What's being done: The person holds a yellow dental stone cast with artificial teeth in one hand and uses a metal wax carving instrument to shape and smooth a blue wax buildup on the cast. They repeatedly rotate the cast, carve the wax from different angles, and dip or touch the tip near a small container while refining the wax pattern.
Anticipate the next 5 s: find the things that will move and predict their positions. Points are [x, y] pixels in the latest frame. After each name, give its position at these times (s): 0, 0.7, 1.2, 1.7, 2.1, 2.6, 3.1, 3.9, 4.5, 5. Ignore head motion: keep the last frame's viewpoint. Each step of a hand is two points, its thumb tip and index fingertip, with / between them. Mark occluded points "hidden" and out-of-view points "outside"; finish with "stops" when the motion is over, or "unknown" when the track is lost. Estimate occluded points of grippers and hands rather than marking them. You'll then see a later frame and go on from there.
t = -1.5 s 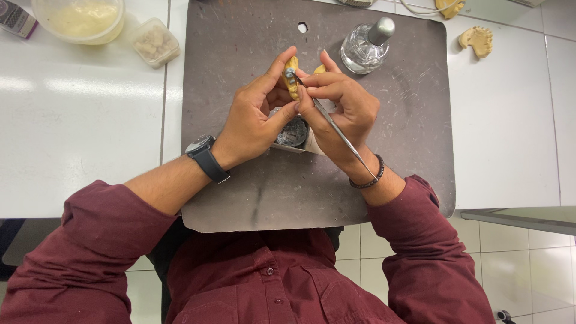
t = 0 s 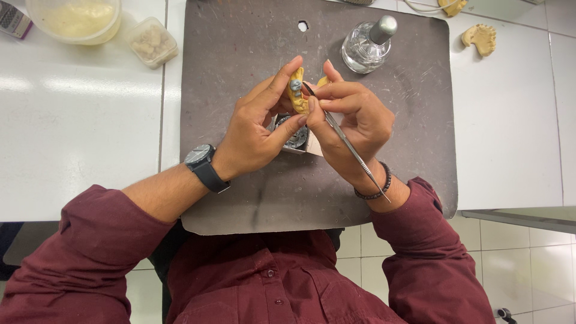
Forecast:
yellow dental cast with blue wax teeth: [298, 92] [298, 92] [296, 93] [296, 92] [297, 92] [296, 93] [297, 94] [268, 104] [273, 117] [273, 124]
metal wax carving tool: [347, 141] [344, 147] [343, 146] [343, 146] [343, 145] [343, 146] [345, 147] [374, 118] [355, 138] [371, 132]
left hand: [307, 119]/[295, 61] [305, 120]/[299, 61] [301, 119]/[297, 61] [301, 119]/[296, 59] [302, 121]/[296, 61] [304, 122]/[296, 61] [304, 123]/[296, 61] [261, 89]/[290, 88] [266, 96]/[284, 111] [264, 104]/[285, 116]
right hand: [312, 97]/[324, 104] [310, 102]/[324, 110] [309, 103]/[321, 111] [307, 103]/[318, 111] [308, 103]/[319, 111] [309, 104]/[320, 111] [308, 104]/[319, 111] [339, 77]/[350, 82] [327, 104]/[304, 105] [336, 110]/[334, 105]

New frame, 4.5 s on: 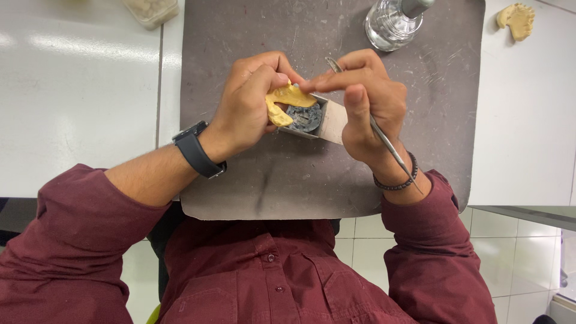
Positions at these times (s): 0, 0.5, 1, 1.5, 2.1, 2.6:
yellow dental cast with blue wax teeth: [284, 97] [284, 106] [280, 101] [282, 100] [294, 103] [293, 87]
metal wax carving tool: [378, 129] [398, 124] [369, 129] [367, 129] [376, 137] [382, 129]
left hand: [277, 73]/[296, 91] [276, 82]/[298, 97] [266, 57]/[296, 97] [271, 63]/[293, 93] [284, 82]/[311, 93] [287, 114]/[307, 57]
right hand: [352, 88]/[321, 86] [362, 96]/[357, 90] [315, 108]/[343, 94] [311, 109]/[339, 93] [316, 116]/[353, 102] [332, 102]/[366, 85]

